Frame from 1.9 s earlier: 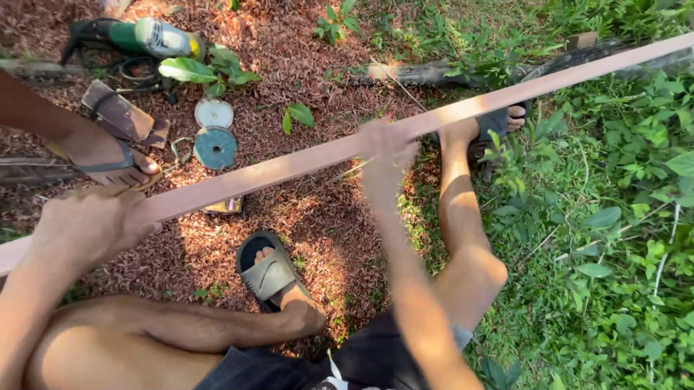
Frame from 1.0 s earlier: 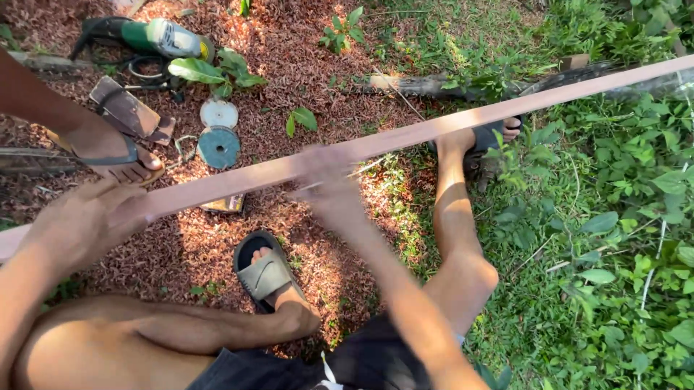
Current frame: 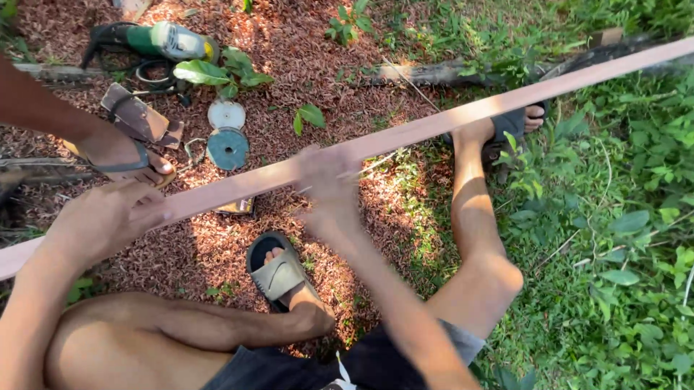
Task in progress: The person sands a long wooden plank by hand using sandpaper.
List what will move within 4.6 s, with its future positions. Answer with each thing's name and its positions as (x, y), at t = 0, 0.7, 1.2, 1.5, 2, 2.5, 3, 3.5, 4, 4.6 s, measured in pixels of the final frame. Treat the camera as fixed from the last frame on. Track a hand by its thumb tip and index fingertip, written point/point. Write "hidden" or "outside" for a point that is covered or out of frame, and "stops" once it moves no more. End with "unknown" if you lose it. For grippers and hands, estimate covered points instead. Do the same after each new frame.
folded reddish-brown sandpaper piece: (325, 168) (276, 188) (398, 138) (260, 190) (240, 195) (388, 156) (440, 133) (325, 163) (248, 192) (309, 170)
left hand: (163, 218)/(158, 200) (152, 234)/(148, 205) (148, 232)/(146, 206) (145, 233)/(143, 202) (149, 228)/(146, 204) (153, 228)/(146, 202) (151, 231)/(151, 201) (139, 226)/(149, 202) (142, 226)/(150, 205) (135, 239)/(144, 207)
right hand: (290, 216)/(298, 181) (251, 236)/(252, 205) (350, 178)/(373, 124) (240, 242)/(235, 220) (205, 256)/(211, 188) (336, 186)/(373, 143) (402, 164)/(424, 131) (293, 213)/(292, 156) (222, 269)/(217, 199) (280, 239)/(288, 168)

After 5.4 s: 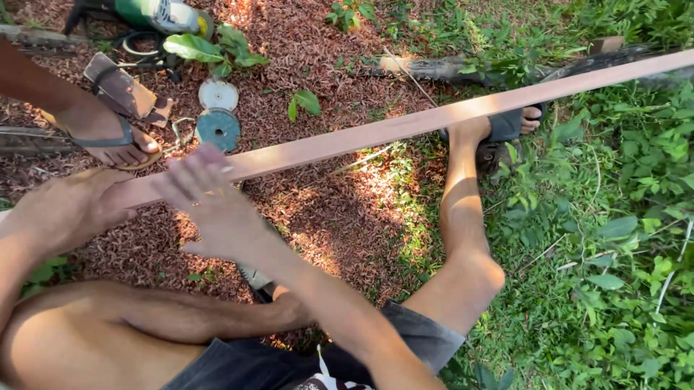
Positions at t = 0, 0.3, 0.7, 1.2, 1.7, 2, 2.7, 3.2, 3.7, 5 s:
folded reddish-brown sandpaper piece: (197, 175) (386, 128) (249, 155) (440, 117) (320, 147) (418, 124) (465, 116) (357, 140) (195, 183) (435, 117)
left hand: (131, 216)/(128, 177) (122, 219)/(112, 186) (131, 216)/(125, 180) (130, 213)/(127, 180) (121, 215)/(114, 184) (135, 212)/(120, 178) (135, 211)/(122, 179) (111, 221)/(103, 193) (129, 214)/(117, 188) (128, 225)/(122, 193)
right hand: (177, 251)/(153, 176) (356, 173)/(359, 119) (233, 219)/(214, 159) (394, 138)/(427, 95) (331, 178)/(290, 140) (375, 158)/(404, 111) (419, 134)/(443, 107) (334, 174)/(337, 120) (166, 243)/(156, 187) (420, 131)/(418, 104)

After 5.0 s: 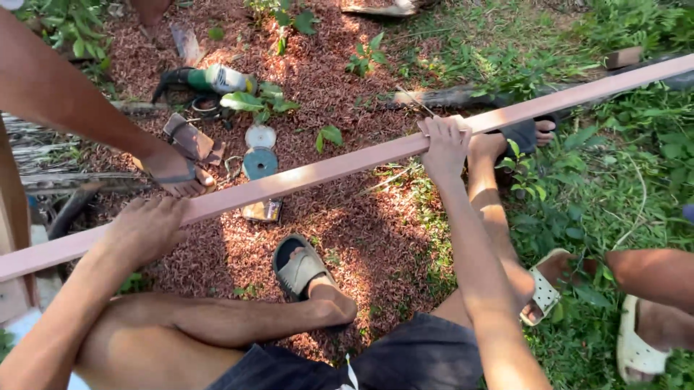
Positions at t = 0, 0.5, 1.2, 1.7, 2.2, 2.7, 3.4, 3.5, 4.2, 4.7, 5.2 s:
long pinkish wooden plank: (342, 165) (395, 154) (233, 199) (210, 203) (333, 172) (349, 160) (348, 162) (346, 164) (345, 165) (349, 164) (345, 161)
folded reddish-brown sandpaper piece: (442, 132) (457, 134) (375, 153) (361, 156) (403, 147) (460, 135) (466, 124) (421, 135) (442, 132) (416, 137) (245, 189)
left hand: (190, 234)/(187, 209) (295, 208)/(294, 177) (216, 225)/(215, 185) (145, 244)/(129, 216) (162, 216)/(157, 189) (233, 198)/(221, 158) (217, 217)/(216, 195) (218, 220)/(217, 198) (216, 220)/(219, 191) (210, 211)/(208, 185) (218, 211)/(218, 195)
right hand: (430, 146)/(426, 123) (442, 142)/(438, 128) (362, 168)/(363, 145) (354, 162)/(350, 147) (393, 154)/(387, 144) (453, 136)/(438, 128) (449, 126)/(463, 109) (404, 159)/(396, 131) (417, 146)/(421, 127) (394, 168)/(393, 141) (221, 251)/(222, 189)

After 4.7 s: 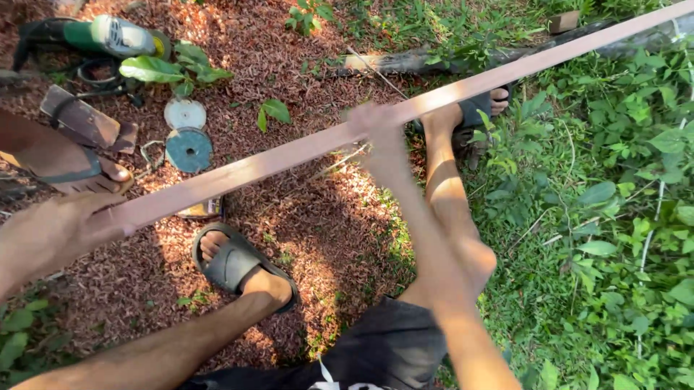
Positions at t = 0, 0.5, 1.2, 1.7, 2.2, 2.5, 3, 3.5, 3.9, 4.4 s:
long pinkish wooden plank: (298, 152) (293, 152) (293, 153) (296, 155) (295, 155) (299, 155) (282, 163) (273, 170) (316, 154) (235, 186)
folded reddish-brown sandpaper piece: (373, 121) (170, 205) (186, 215) (333, 142) (392, 104) (230, 188) (420, 115) (330, 143) (286, 178) (310, 168)
left hand: (128, 230)/(119, 195) (139, 232)/(135, 209) (136, 244)/(136, 200) (146, 243)/(142, 203) (137, 244)/(132, 204) (147, 247)/(134, 227) (136, 253)/(129, 219) (135, 255)/(122, 220) (143, 251)/(136, 213) (137, 256)/(125, 238)
right hand: (350, 158)/(347, 127) (151, 289)/(138, 210) (177, 293)/(159, 221) (287, 178)/(304, 132) (375, 121)/(387, 88) (200, 264)/(199, 198) (389, 113)/(400, 107) (311, 152)/(309, 122) (247, 229)/(257, 175) (301, 182)/(288, 167)

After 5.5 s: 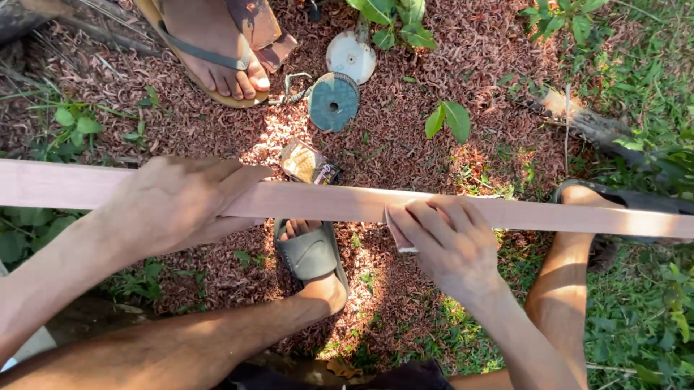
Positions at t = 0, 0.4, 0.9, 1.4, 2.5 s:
long pinkish wooden plank: (352, 204) (355, 206) (353, 213) (364, 214) (365, 217)
folded reddish-brown sandpaper piece: (412, 229) (410, 228) (382, 223) (404, 216) (402, 221)
left hand: (251, 221)/(260, 168) (257, 225)/(253, 179) (254, 224)/(249, 195) (254, 225)/(246, 195) (255, 232)/(242, 197)
right hand: (423, 221)/(393, 209) (416, 224)/(392, 211) (377, 224)/(360, 214) (398, 217)/(389, 211) (386, 219)/(387, 216)

